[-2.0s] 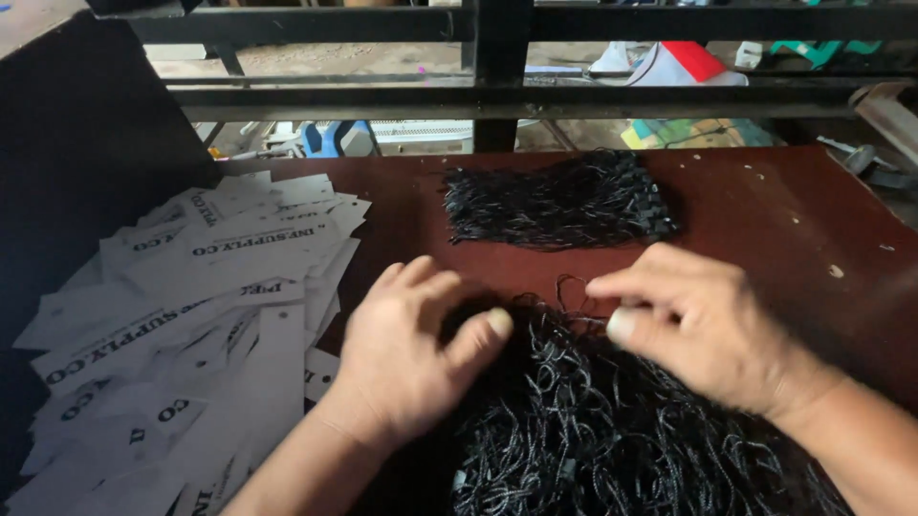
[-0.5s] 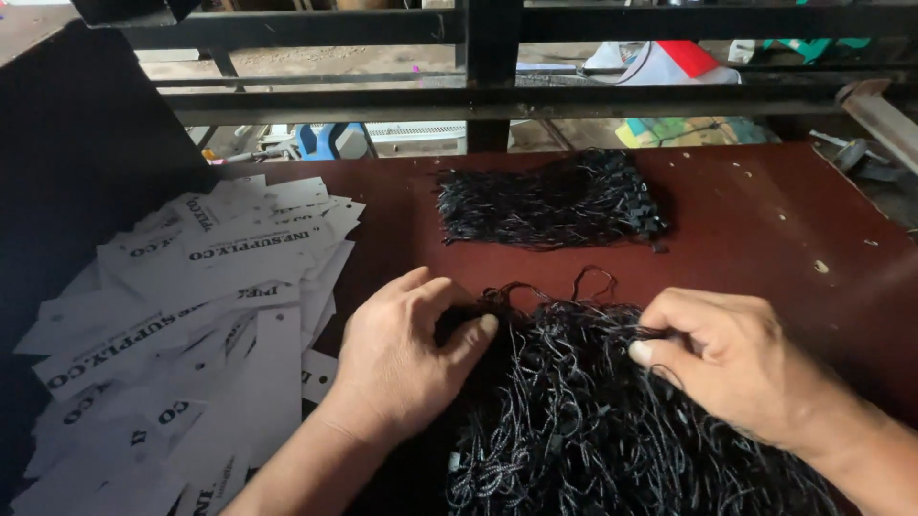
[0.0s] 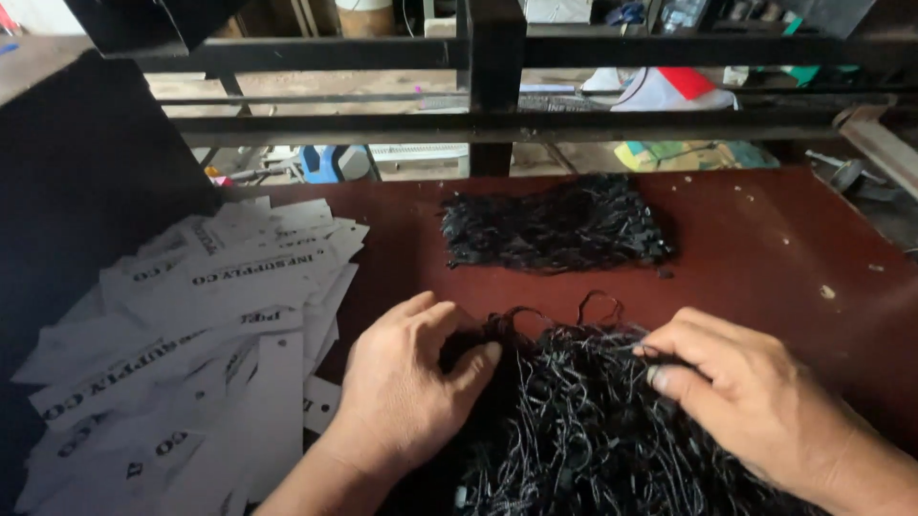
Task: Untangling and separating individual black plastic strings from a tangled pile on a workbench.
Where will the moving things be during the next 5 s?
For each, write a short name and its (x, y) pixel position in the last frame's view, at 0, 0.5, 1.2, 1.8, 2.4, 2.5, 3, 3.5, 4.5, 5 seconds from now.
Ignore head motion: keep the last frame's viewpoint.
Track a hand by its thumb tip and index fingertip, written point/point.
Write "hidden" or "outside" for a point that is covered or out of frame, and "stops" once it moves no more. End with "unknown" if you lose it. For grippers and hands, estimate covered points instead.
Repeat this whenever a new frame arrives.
black plastic tag string: hidden hidden hidden hidden hidden hidden (611, 336) (631, 325) (644, 293) (642, 270)
left hand: (493, 349)/(472, 346) (544, 325)/(532, 317) (588, 327)/(552, 366) (512, 275)/(505, 302) (616, 354)/(611, 317) (604, 348)/(581, 354) (591, 336)/(588, 351) (674, 375)/(629, 282) (661, 326)/(645, 356) (648, 317)/(539, 207)
right hand: (660, 374)/(643, 361) (675, 347)/(652, 333) (673, 325)/(650, 282) (624, 366)/(598, 350) (640, 313)/(626, 286) (647, 306)/(633, 288) (616, 347)/(595, 325) (627, 336)/(627, 331) (691, 214)/(692, 205) (671, 278)/(666, 257)

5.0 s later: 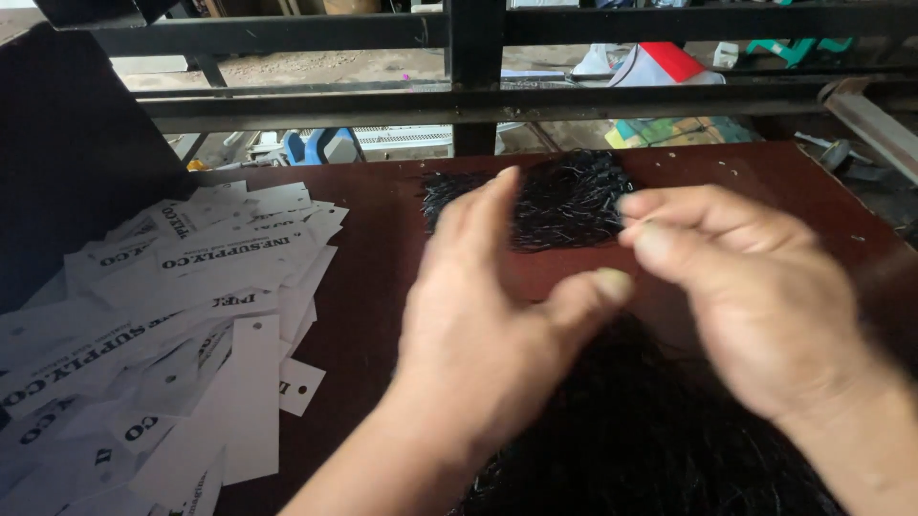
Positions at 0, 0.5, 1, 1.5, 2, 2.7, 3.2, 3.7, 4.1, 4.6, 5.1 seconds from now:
black plastic tag string: (617, 236) (595, 242) (551, 250) (544, 265) (539, 242) (542, 244) hidden hidden hidden hidden hidden
left hand: (618, 279)/(511, 174) (486, 253)/(488, 287) (441, 251)/(439, 278) (428, 262)/(436, 275) (433, 239)/(430, 249) (418, 239)/(423, 236) (486, 342)/(500, 326) (494, 318)/(489, 329) (461, 320)/(453, 338) (426, 350)/(421, 359) (437, 344)/(447, 348)
right hand: (647, 245)/(642, 224) (722, 219)/(713, 213) (677, 238)/(671, 240) (649, 259)/(650, 265) (637, 238)/(646, 244) (684, 223)/(686, 207) (610, 297)/(599, 271) (633, 276)/(618, 260) stops

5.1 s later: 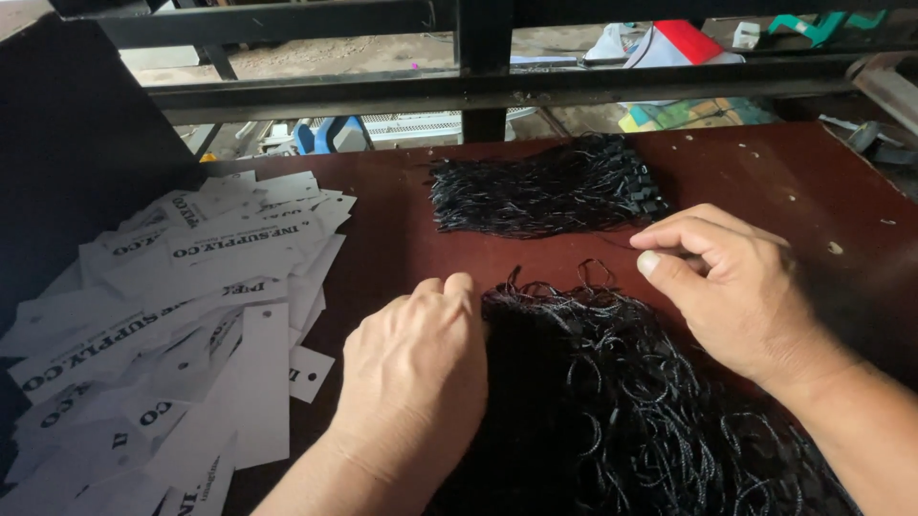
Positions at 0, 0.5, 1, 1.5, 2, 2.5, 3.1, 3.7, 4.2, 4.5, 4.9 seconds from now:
left hand: (444, 332)/(455, 336) (531, 331)/(555, 315) (538, 330)/(543, 314) (513, 348)/(544, 332) (529, 328)/(545, 322) (491, 327)/(510, 321) (503, 342)/(523, 326) (559, 297)/(549, 264) (593, 314)/(587, 302) (556, 293)/(552, 310) (554, 276)/(538, 299)
right hand: (651, 258)/(636, 251) (582, 292)/(568, 283) (566, 316)/(562, 322) (624, 258)/(620, 265) (578, 312)/(573, 314) (621, 327)/(597, 311) (626, 292)/(605, 283) (613, 289)/(594, 267) (599, 292)/(612, 273) (604, 286)/(596, 274) (597, 275)/(598, 257)

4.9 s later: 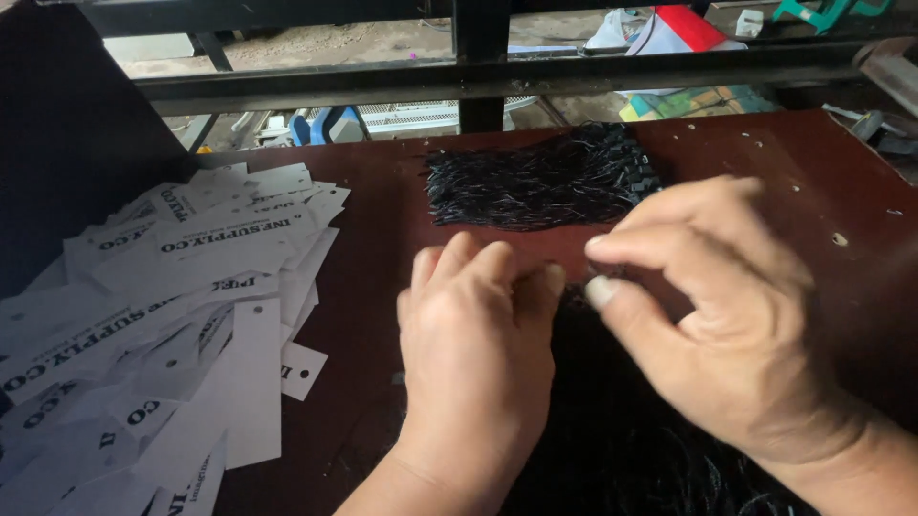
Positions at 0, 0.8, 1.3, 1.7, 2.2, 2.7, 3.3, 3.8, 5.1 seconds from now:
black plastic tag string: (585, 272) (555, 280) (591, 269) (619, 244) (668, 254) (671, 248) (628, 249) (619, 256) (552, 243)
left hand: (551, 270)/(535, 294) (548, 265)/(519, 311) (509, 255)/(504, 287) (581, 295)/(539, 339) (527, 377)/(508, 355) (635, 371)/(617, 370) (667, 295)/(635, 288) (567, 287)/(563, 299) (436, 244)/(434, 257)
right hand: (595, 269)/(597, 250) (553, 291)/(545, 278) (622, 246)/(623, 242) (678, 195)/(676, 204) (749, 186)/(741, 194) (746, 168)/(744, 171) (665, 227)/(658, 222) (724, 196)/(718, 198) (672, 234)/(669, 242)

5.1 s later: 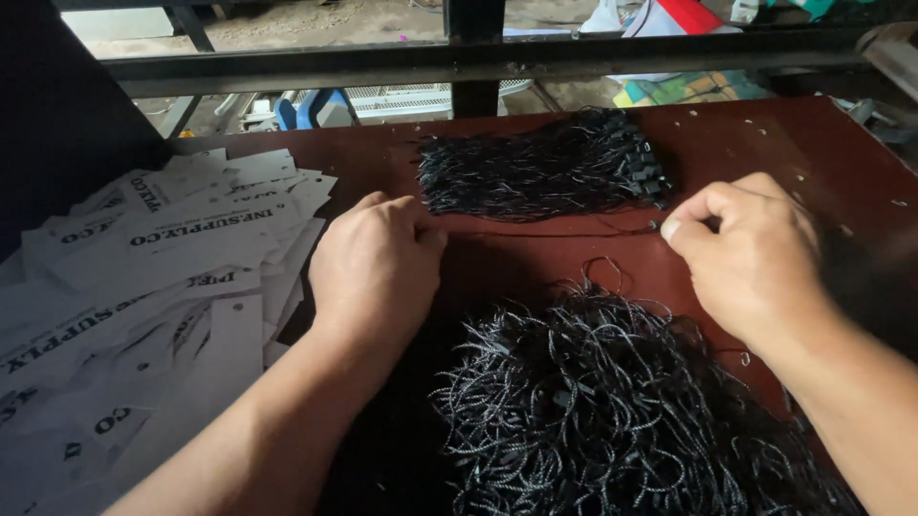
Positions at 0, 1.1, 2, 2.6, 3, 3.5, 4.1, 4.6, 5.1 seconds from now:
black plastic tag string: (552, 234) (543, 212) hidden hidden hidden hidden hidden hidden hidden
left hand: (430, 235)/(428, 248) (422, 205)/(418, 203) (492, 309)/(482, 298) (483, 290)/(497, 266) (460, 276)/(461, 251) (497, 274)/(516, 255) (503, 284)/(509, 264) (508, 286)/(524, 262) (503, 289)/(519, 269)
right hand: (677, 225)/(673, 233) (673, 207)/(661, 193) (613, 284)/(602, 277) (623, 273)/(615, 266) (625, 269)/(624, 264) (582, 233)/(561, 223) (548, 282)/(533, 274) (552, 280)/(537, 267) (557, 280)/(550, 277)

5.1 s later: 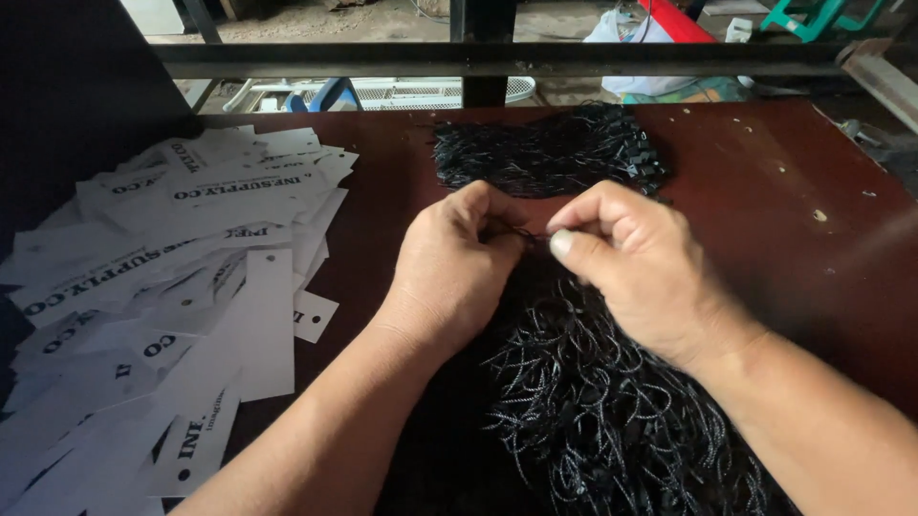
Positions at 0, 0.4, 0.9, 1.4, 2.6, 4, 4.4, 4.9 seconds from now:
black plastic tag string: (534, 236) (575, 225) (596, 263) (616, 189) (603, 212) (556, 189) (557, 186) hidden
left hand: (513, 246)/(527, 229) (489, 210)/(469, 244) (589, 277)/(570, 263) (601, 208)/(604, 221) (616, 218)/(600, 146) (447, 183)/(438, 189) (451, 191)/(434, 185) (491, 245)/(480, 251)
right hand: (560, 241)/(554, 239) (609, 202)/(603, 197) (622, 267)/(604, 270) (630, 131)/(622, 122) (650, 204)/(640, 194) (665, 188)/(670, 195) (672, 180)/(678, 187) (600, 270)/(579, 258)

